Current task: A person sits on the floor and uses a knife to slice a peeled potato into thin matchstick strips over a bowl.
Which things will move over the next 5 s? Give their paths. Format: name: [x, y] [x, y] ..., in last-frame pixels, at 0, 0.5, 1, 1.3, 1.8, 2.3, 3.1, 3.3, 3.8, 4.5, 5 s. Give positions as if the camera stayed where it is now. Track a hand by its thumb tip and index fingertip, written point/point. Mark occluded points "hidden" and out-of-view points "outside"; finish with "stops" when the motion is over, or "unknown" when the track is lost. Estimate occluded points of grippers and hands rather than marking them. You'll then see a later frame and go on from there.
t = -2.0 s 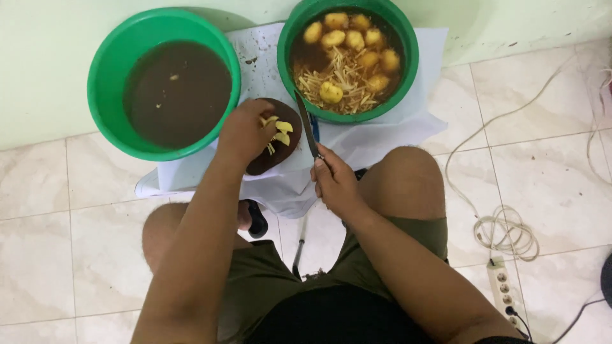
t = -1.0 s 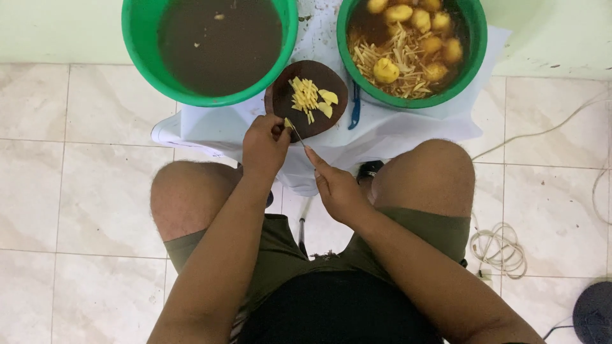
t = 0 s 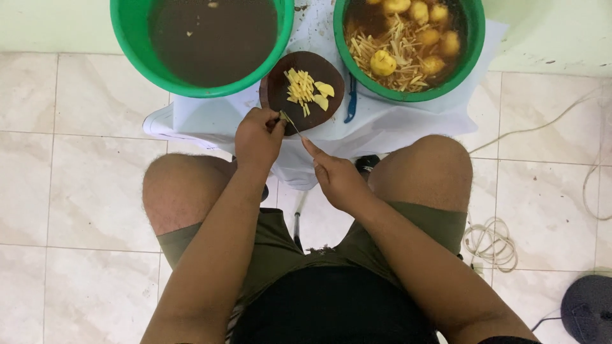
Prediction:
kitchen knife: [299, 134] [298, 135] [297, 129] [295, 134] [296, 133] [297, 127] [320, 131] [317, 141] [318, 140] [314, 131] [306, 130]
potato slice: [325, 89] [325, 89] [325, 89] [325, 89] [325, 89] [325, 89] [325, 89] [325, 89] [331, 96] [284, 116] [287, 111]
left hand: [280, 124]/[275, 118] [279, 123]/[276, 117] [278, 122]/[276, 119] [277, 121]/[275, 118] [276, 124]/[275, 120] [278, 123]/[274, 119] [317, 112]/[301, 99] [318, 94]/[316, 89] [330, 91]/[322, 85] [279, 118]/[278, 107] [285, 116]/[279, 107]
right hand: [320, 163]/[306, 139] [319, 165]/[305, 141] [317, 159]/[303, 134] [316, 164]/[302, 139] [316, 162]/[302, 139] [313, 153]/[301, 128] [328, 158]/[324, 136] [329, 168]/[325, 148] [329, 162]/[323, 142] [331, 149]/[321, 133] [327, 158]/[314, 135]

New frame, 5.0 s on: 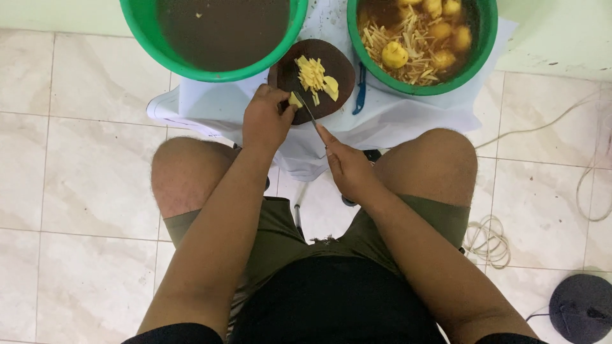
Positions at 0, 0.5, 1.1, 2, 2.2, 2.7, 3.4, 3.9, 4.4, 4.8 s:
kitchen knife: [314, 121] [306, 114] [309, 121] [303, 114] [304, 113] [304, 113] [326, 123] [329, 133] [316, 124] [329, 122]
potato slice: [331, 83] [331, 83] [331, 83] [331, 83] [331, 83] [331, 83] [331, 83] [313, 86] [296, 89] [293, 105]
left hand: [292, 106]/[286, 96] [291, 108]/[286, 99] [289, 107]/[286, 99] [287, 107]/[284, 103] [286, 108]/[284, 102] [287, 107]/[285, 102] [321, 111]/[311, 99] [322, 81]/[326, 82] [299, 96]/[295, 91] [285, 108]/[282, 102]
right hand: [333, 151]/[322, 127] [325, 145]/[312, 118] [328, 153]/[315, 128] [322, 144]/[311, 120] [323, 144]/[311, 119] [321, 142]/[309, 117] [333, 144]/[330, 126] [342, 160]/[336, 142] [337, 149]/[328, 132] [346, 146]/[335, 127]

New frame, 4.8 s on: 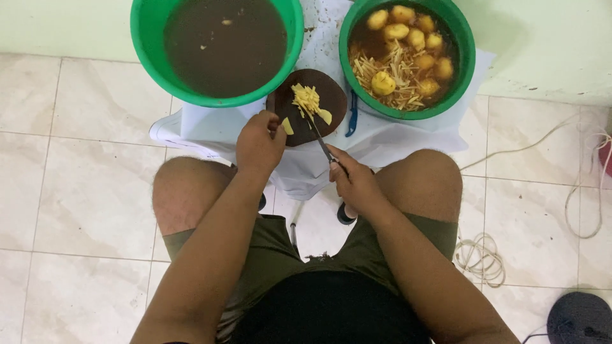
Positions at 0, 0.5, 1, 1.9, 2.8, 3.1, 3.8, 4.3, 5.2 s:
kitchen knife: [321, 141] [306, 143] [307, 141] [304, 133] [307, 144] [302, 140] [304, 142] [306, 144] [325, 148]
left hand: [279, 129]/[277, 123] [288, 131]/[281, 121] [286, 129]/[283, 122] [284, 128]/[282, 124] [282, 128]/[282, 124] [281, 129]/[282, 125] [281, 128]/[279, 125] [282, 127]/[279, 125] [318, 134]/[309, 125]
right hand: [337, 164]/[327, 146] [326, 171]/[313, 150] [328, 169]/[315, 148] [324, 160]/[310, 140] [330, 174]/[314, 154] [322, 171]/[308, 151] [326, 171]/[311, 152] [325, 165]/[312, 143] [331, 172]/[328, 155]

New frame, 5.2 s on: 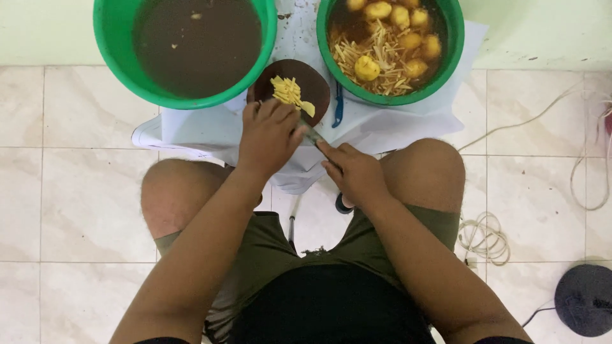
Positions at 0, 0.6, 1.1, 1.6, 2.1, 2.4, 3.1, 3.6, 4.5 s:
kitchen knife: [315, 138] [308, 150] [301, 136] [308, 127] [294, 136] [290, 131] [289, 132] [284, 125] [284, 125]
potato slice: [308, 108] [308, 108] [310, 62] [270, 117] [272, 115] stops
left hand: [306, 124]/[297, 115] [305, 101]/[309, 97] [303, 75]/[305, 62] [267, 119]/[262, 111] [271, 122]/[263, 111] [272, 120]/[266, 111] stops
right hand: [323, 162]/[319, 145] [322, 175]/[312, 156] [314, 151]/[302, 138] [324, 149]/[314, 131] [312, 161]/[301, 137] [312, 163]/[300, 141] [313, 162]/[296, 138] [307, 156]/[292, 132] [305, 153]/[290, 131]

